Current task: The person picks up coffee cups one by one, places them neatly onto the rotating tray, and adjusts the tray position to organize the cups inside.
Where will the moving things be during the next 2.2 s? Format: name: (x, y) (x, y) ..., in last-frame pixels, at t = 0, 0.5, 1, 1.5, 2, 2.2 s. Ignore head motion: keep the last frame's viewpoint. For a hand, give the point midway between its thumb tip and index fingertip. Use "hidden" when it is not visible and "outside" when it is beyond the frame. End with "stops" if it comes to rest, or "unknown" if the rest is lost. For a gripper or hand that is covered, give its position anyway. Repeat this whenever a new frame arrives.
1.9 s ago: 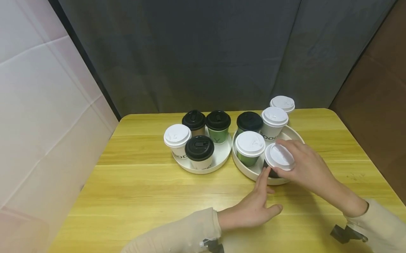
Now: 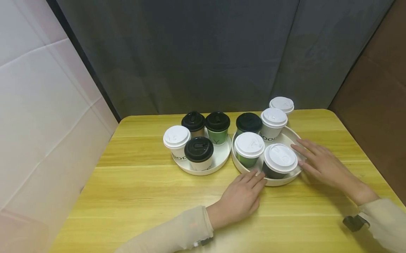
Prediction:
black cup with white lid: (278, 164) (272, 163) (264, 161) (260, 159) stops
green cup with white lid: (249, 150) (246, 146) (244, 141) (243, 137) stops
green cup with black lid: (249, 126) (252, 123) (257, 122) (260, 122) stops
white lettered cup with white lid: (273, 124) (277, 126) (283, 128) (285, 130) stops
left hand: (253, 186) (245, 182) (237, 176) (232, 173) (231, 171) unknown
right hand: (285, 154) (284, 155) (281, 158) (279, 160) (284, 149) unknown

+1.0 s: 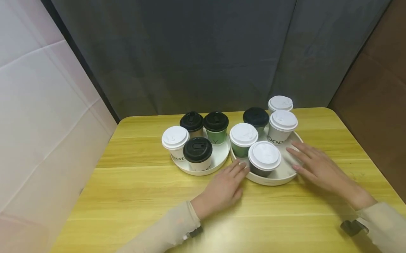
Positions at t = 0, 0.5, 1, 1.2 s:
right hand: (280, 157) (279, 160) (283, 149) unknown

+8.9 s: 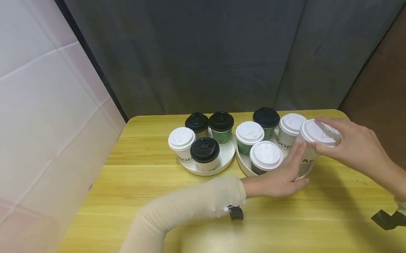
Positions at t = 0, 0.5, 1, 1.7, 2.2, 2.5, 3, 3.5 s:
white lettered cup with white lid: (316, 141) (311, 148) (307, 152) (302, 154) (300, 156) stops
left hand: (297, 159) (294, 166) (291, 170) (287, 175) (287, 176) stops
right hand: (305, 132) (299, 140) (295, 144) (290, 149) (288, 151) stops

